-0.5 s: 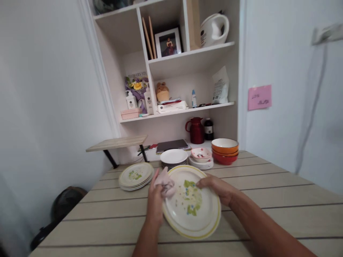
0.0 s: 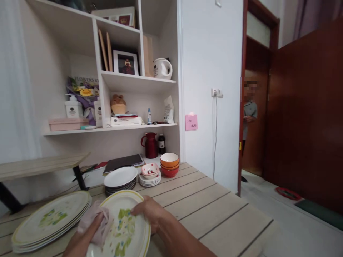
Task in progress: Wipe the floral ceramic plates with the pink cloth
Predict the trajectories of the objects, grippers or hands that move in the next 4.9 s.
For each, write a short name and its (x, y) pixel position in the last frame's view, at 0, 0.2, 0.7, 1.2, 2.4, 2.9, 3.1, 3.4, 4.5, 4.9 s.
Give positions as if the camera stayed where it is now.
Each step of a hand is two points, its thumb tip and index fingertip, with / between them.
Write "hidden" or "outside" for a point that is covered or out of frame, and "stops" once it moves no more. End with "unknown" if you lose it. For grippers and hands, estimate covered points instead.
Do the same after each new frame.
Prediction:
yellow-rimmed floral plate: (121, 230) (122, 221) (128, 198) (140, 196) (115, 206) (122, 227) (122, 211) (121, 206) (122, 217) (122, 216)
pink cloth: (95, 221) (96, 218) (98, 209) (99, 213) (89, 224) (95, 226) (98, 220) (99, 220) (91, 223) (93, 223)
right hand: (133, 215)/(127, 210) (131, 211)/(128, 204) (136, 196)/(137, 185) (147, 191)/(145, 182) (128, 205)/(127, 190) (133, 202)/(132, 190) (134, 195)/(139, 183) (133, 196)/(139, 185) (135, 196)/(138, 187) (135, 197)/(139, 188)

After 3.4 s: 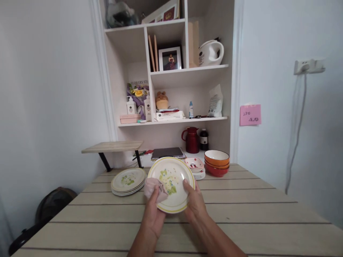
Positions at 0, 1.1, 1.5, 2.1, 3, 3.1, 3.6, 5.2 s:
yellow-rimmed floral plate: (171, 185) (173, 193) (172, 192) (172, 193) (176, 188) (176, 188) (175, 189) (172, 193)
pink cloth: (155, 189) (152, 189) (152, 190) (153, 190) (157, 192) (155, 192) (154, 194) (155, 199)
left hand: (161, 185)/(162, 180) (155, 186)/(156, 178) (156, 186)/(157, 179) (158, 187)/(158, 180) (159, 188)/(159, 180) (154, 187)/(149, 178) (149, 185)/(152, 182) (158, 188)/(159, 185)

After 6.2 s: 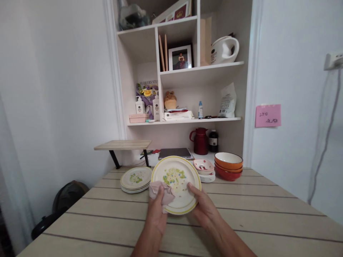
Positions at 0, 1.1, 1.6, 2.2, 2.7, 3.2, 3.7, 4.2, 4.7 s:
yellow-rimmed floral plate: (176, 185) (184, 190) (177, 188) (176, 190) (176, 192) (176, 193) (177, 192) (176, 205) (178, 211)
left hand: (164, 185)/(162, 180) (170, 186)/(171, 181) (167, 186)/(164, 180) (165, 187)/(163, 182) (165, 187)/(162, 182) (166, 188)/(163, 183) (165, 187)/(163, 182) (162, 190)/(163, 184) (164, 191)/(166, 187)
right hand: (186, 184)/(185, 176) (194, 182)/(196, 175) (188, 183)/(184, 180) (186, 187)/(182, 182) (186, 188)/(182, 183) (185, 189)/(181, 184) (185, 189)/(180, 184) (185, 193)/(181, 179) (188, 197)/(184, 181)

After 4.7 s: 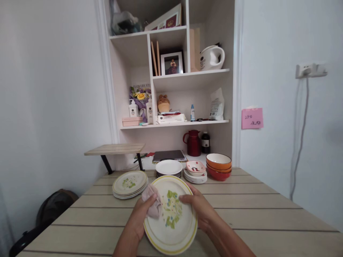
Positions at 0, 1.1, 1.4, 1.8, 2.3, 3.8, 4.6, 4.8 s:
yellow-rimmed floral plate: (171, 214) (169, 207) (169, 214) (172, 215) (173, 205) (178, 217) (177, 197) (175, 198)
pink cloth: (152, 201) (150, 198) (150, 201) (152, 202) (155, 197) (157, 202) (160, 198) (158, 198)
left hand: (157, 195)/(159, 190) (156, 193)/(156, 187) (156, 197)/(159, 191) (158, 197)/(160, 191) (159, 192)/(159, 187) (164, 198)/(166, 188) (165, 193)/(166, 189) (163, 192)/(164, 188)
right hand: (181, 200)/(177, 183) (180, 195)/(176, 180) (183, 204)/(175, 181) (184, 205)/(176, 185) (183, 194)/(184, 179) (184, 193)/(181, 180) (191, 183)/(194, 174) (189, 185)/(192, 175)

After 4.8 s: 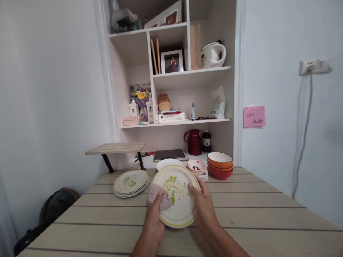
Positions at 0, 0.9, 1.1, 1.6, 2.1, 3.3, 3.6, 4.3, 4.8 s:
yellow-rimmed floral plate: (176, 196) (178, 217) (178, 217) (180, 199) (174, 196) (178, 206) (179, 194) (172, 208) (178, 216)
left hand: (164, 191)/(164, 187) (164, 197)/(167, 190) (164, 195)/(166, 190) (168, 193)/(168, 189) (159, 189)/(157, 183) (163, 191)/(165, 187) (168, 191)/(167, 186) (159, 193)/(160, 187) (164, 198)/(167, 192)
right hand: (190, 183)/(193, 174) (187, 197)/(181, 179) (185, 194)/(183, 176) (191, 185)/(196, 173) (186, 190)/(184, 175) (187, 186)/(188, 175) (191, 182)/(196, 175) (187, 194)/(182, 176) (187, 199)/(179, 181)

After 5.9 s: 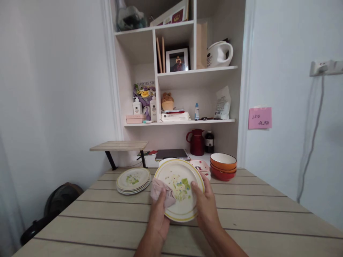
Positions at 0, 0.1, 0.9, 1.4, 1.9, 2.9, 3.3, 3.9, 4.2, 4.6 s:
yellow-rimmed floral plate: (178, 190) (176, 189) (182, 208) (182, 199) (179, 191) (184, 215) (184, 214) (183, 203) (180, 194) (178, 189)
pink cloth: (162, 193) (160, 192) (163, 196) (164, 194) (163, 193) (165, 200) (164, 198) (164, 195) stops
left hand: (168, 187)/(166, 182) (165, 187)/(162, 180) (170, 191)/(169, 184) (168, 189)/(166, 181) (168, 189)/(164, 181) (171, 198)/(174, 192) (171, 196)/(173, 191) (170, 192)/(169, 186) (171, 191)/(170, 187) (169, 190)/(167, 184)
right hand: (193, 181)/(196, 172) (189, 182)/(190, 173) (188, 186)/(185, 182) (193, 181)/(194, 175) (190, 183)/(192, 177) (190, 199)/(183, 187) (190, 194)/(186, 182) (192, 186)/(194, 174) (192, 183)/(199, 175) (188, 184)/(193, 176)

